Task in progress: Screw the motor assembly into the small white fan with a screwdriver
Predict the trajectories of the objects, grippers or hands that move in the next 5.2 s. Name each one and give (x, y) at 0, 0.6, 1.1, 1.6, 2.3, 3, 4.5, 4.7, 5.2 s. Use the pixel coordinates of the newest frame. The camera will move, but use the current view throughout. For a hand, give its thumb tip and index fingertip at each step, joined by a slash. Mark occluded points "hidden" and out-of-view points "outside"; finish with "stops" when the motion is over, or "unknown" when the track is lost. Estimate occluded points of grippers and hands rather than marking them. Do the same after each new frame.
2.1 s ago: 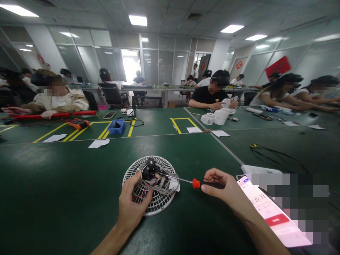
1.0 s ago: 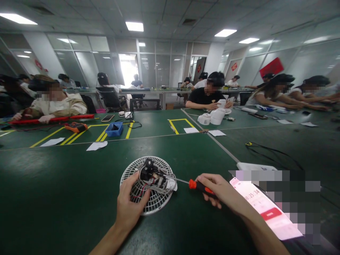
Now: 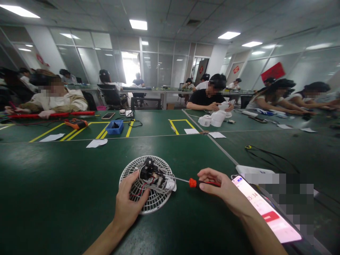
right hand: (198, 185)/(199, 177) (197, 181)/(195, 179) (199, 177)/(194, 180) (200, 178)/(197, 179) (201, 182)/(202, 179) (201, 176)/(198, 169) (197, 182)/(197, 179) (199, 172)/(195, 182) (198, 180)/(199, 181)

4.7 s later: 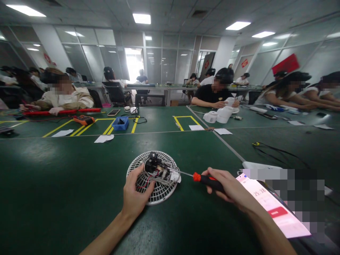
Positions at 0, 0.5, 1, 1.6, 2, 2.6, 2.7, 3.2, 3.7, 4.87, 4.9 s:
red and black screwdriver: (198, 177) (199, 177) (200, 179) (199, 177) (199, 179) (200, 178) (200, 178) (200, 179) (200, 177) (193, 170) (193, 169)
left hand: (151, 180)/(144, 167) (151, 180)/(144, 166) (151, 181)/(145, 167) (152, 180)/(145, 166) (151, 180)/(145, 166) (152, 181)/(145, 166) (152, 181)/(145, 166) (152, 181)/(145, 166) (152, 180)/(146, 166) (154, 182)/(134, 161) (154, 182)/(134, 160)
right hand: (205, 167)/(200, 177) (204, 174)/(204, 176) (206, 169)/(200, 171) (206, 181)/(205, 169) (204, 171)/(199, 167) (205, 184)/(205, 171) (204, 186)/(206, 172) (206, 173)/(200, 166) (208, 182)/(205, 169) (198, 175)/(192, 170) (199, 175)/(191, 172)

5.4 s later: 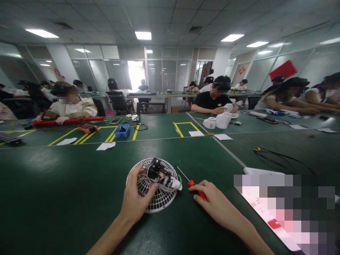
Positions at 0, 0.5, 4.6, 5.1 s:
small white fan grille with motor assembly: (154, 184) (155, 183) (47, 201) (47, 201)
right hand: (194, 194)/(187, 190) (189, 197)/(182, 193) (258, 193)/(253, 184) (263, 203)/(255, 184)

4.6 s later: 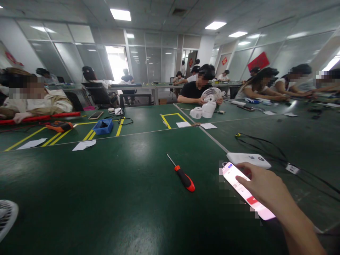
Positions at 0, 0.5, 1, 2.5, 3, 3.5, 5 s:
small white fan grille with motor assembly: (5, 218) (5, 218) (5, 218) (5, 218) (56, 197) (84, 185) (147, 174)
right hand: (239, 175)/(235, 167) (243, 183)/(237, 167) (193, 170)/(189, 165) (150, 209)/(146, 189) (150, 206)/(150, 184) (152, 203)/(152, 181) (160, 204)/(152, 210)

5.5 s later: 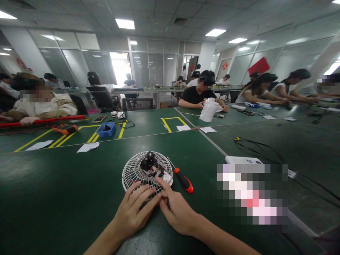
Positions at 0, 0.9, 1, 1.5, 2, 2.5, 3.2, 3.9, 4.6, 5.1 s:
red and black screwdriver: (180, 175) (180, 175) (180, 175) (180, 175) (192, 162) (178, 187) (182, 184) (178, 185) (184, 186) (186, 188)
left hand: (151, 202)/(159, 196) (151, 199)/(157, 196) (151, 199)/(157, 197) (147, 203)/(150, 204) (144, 193)/(146, 193) (136, 188)/(138, 188) (135, 187)/(137, 185) (134, 187)/(137, 186) (140, 193)/(144, 190) (144, 194)/(148, 192)
right hand: (161, 201)/(155, 179) (162, 204)/(153, 183) (162, 204)/(151, 185) (177, 179)/(175, 176) (205, 164)/(198, 163) (192, 183)/(187, 185) (195, 180)/(190, 183) (192, 181)/(187, 185) (196, 180)/(191, 184) (193, 195)/(192, 182)

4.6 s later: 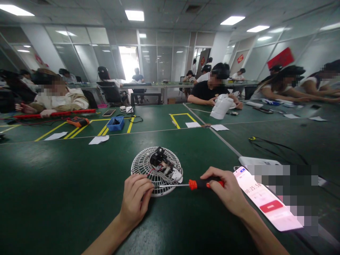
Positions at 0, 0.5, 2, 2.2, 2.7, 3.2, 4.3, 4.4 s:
red and black screwdriver: (194, 185) (196, 187) (202, 177) stops
left hand: (149, 188)/(153, 186) (153, 189)/(158, 188) (163, 175)/(164, 161) (163, 175)/(167, 165) (163, 176)/(168, 166) (163, 176)/(168, 165) (165, 180)/(167, 171) (165, 181)/(167, 171)
right hand: (208, 180)/(203, 183) (205, 195)/(204, 181) (202, 183)/(205, 176) (201, 181)/(206, 182) (199, 184)/(206, 181) (199, 185)/(208, 182) (201, 190)/(204, 181) (200, 183)/(201, 182)

